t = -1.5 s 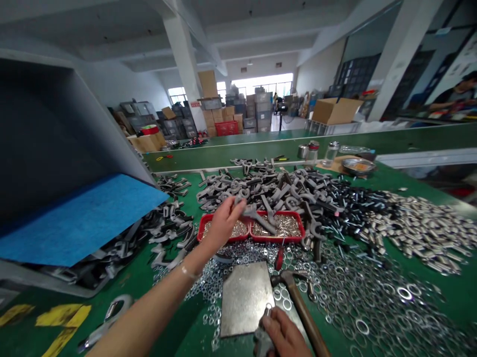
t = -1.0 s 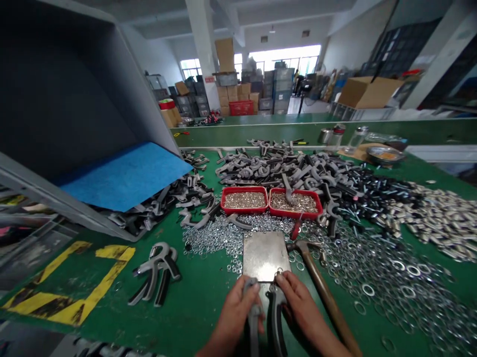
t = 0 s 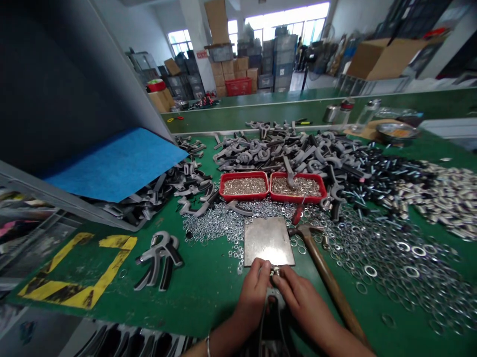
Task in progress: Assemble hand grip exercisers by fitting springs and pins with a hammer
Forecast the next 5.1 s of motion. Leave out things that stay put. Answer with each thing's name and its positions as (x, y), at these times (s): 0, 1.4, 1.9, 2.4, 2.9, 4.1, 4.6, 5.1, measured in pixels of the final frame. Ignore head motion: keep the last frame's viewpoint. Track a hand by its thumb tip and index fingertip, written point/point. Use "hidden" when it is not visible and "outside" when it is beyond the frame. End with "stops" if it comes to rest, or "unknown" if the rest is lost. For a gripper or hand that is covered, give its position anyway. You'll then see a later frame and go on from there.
left hand: (268, 263)/(270, 275) (267, 270)/(273, 281) (270, 270)/(275, 280) (277, 277)/(278, 280) (269, 272)/(274, 277) (267, 276)/(272, 275) (269, 275)/(273, 276) (265, 281)/(270, 279)
right hand: (275, 278)/(273, 282) (277, 285)/(275, 292) (278, 285)/(276, 292) (278, 285)/(275, 292) (276, 281)/(275, 292) (275, 283)/(269, 282) (276, 282)/(270, 280) (277, 286)/(272, 284)

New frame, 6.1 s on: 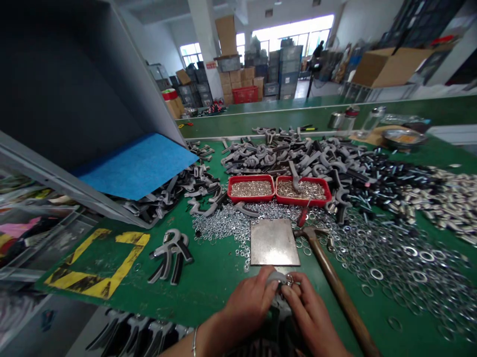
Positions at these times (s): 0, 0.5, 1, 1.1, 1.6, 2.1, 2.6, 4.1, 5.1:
grey and black gripper handle with hooked top: (275, 303) (273, 299) (281, 288) (280, 287) (260, 270) (258, 250) (260, 245) (271, 234) (271, 235)
grey and black gripper handle with spring: (285, 313) (281, 315) (284, 320) (283, 318) (278, 277) (273, 256) (272, 256) (273, 256) (280, 252)
claw hammer with wooden handle: (333, 279) (333, 279) (333, 279) (333, 279) (333, 279) (333, 279) (333, 279) (333, 279) (329, 249)
left hand: (273, 282)/(277, 278) (273, 289)/(278, 278) (283, 299)/(286, 287) (280, 287)/(286, 278) (269, 238)/(275, 246) (267, 217)/(269, 220) (289, 193)/(285, 191) (269, 235)/(270, 238) (276, 256)/(277, 243)
right hand: (285, 287)/(282, 285) (276, 290)/(270, 290) (279, 295)/(274, 289) (277, 287)/(272, 281) (290, 227)/(276, 225) (306, 197)/(304, 199) (296, 192)/(300, 193) (282, 224)/(284, 229) (322, 252)/(323, 251)

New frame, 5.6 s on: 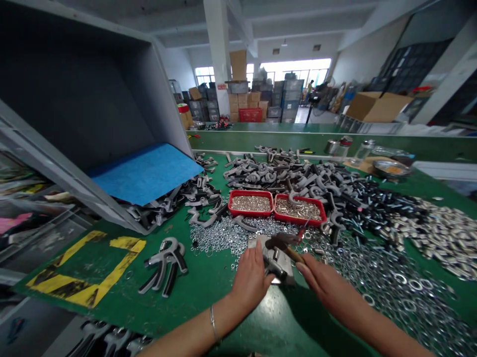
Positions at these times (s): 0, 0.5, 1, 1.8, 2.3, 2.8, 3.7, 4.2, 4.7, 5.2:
grey and black gripper handle with hooked top: (265, 257) (268, 266) (272, 268) (274, 269) (275, 273) (276, 268) (275, 269) (276, 267) (275, 270) (276, 271)
grey and black gripper handle with spring: (274, 270) (258, 269) (260, 257) stops
claw hammer with wooden handle: (306, 264) (334, 271) (329, 279) stops
small red-handled tool: (300, 234) (300, 234) (300, 234) (281, 232) (265, 234) (283, 233) (281, 236) (275, 220) (279, 232) (269, 232)
left hand: (270, 275)/(263, 244) (269, 256)/(261, 237) (260, 265)/(263, 247) stops
right hand: (296, 268)/(296, 274) (323, 259)/(321, 260) (310, 231)/(304, 230) (273, 232)/(274, 237) (262, 234)/(264, 238) (276, 235)/(277, 237) (273, 240)/(273, 241) (273, 224)/(270, 233) (272, 236)/(272, 238) (262, 237)/(265, 241)

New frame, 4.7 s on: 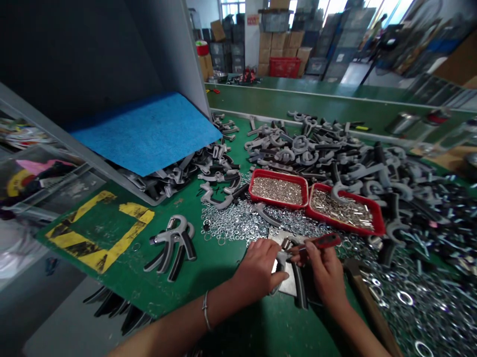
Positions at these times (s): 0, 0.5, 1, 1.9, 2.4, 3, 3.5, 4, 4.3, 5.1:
small red-handled tool: (321, 243) (306, 239) (322, 244) (303, 245) (344, 259) (335, 246) stops
left hand: (287, 277)/(284, 253) (287, 275)/(284, 252) (287, 277)/(284, 252) (289, 273)/(285, 253) (282, 249)/(278, 252) (269, 186)/(268, 185) (272, 189)/(269, 184) (268, 184)/(270, 185) (281, 242)/(280, 243) (287, 264)/(293, 258)
right hand: (309, 245)/(306, 244) (294, 243)/(296, 246) (310, 247)/(307, 245) (298, 247)/(296, 249) (337, 261)/(332, 266) (292, 191)/(292, 194) (293, 189)/(295, 191) (296, 263)/(294, 265) (293, 259)/(291, 260) (365, 316)/(357, 295)

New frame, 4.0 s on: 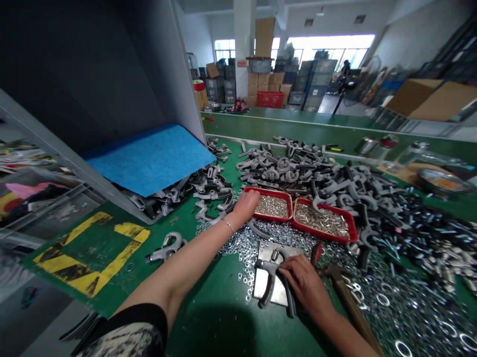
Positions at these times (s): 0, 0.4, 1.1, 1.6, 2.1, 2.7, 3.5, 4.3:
claw hammer with wooden handle: (354, 309) (354, 309) (355, 307) (366, 306) (325, 298) (325, 294) (330, 294) (336, 290)
left hand: (257, 200)/(259, 201) (269, 252)/(268, 254) (276, 273)/(281, 268) (263, 223)/(269, 221) (256, 196)/(256, 196) (269, 246)/(272, 245) (279, 246)/(279, 252) (282, 252)/(278, 255)
right hand: (283, 271)/(282, 274) (281, 268)/(279, 270) (346, 318)/(339, 300) (368, 327)/(371, 318) (323, 304)/(312, 301) (320, 293)/(316, 313) (326, 291)/(318, 305) (328, 290)/(321, 303)

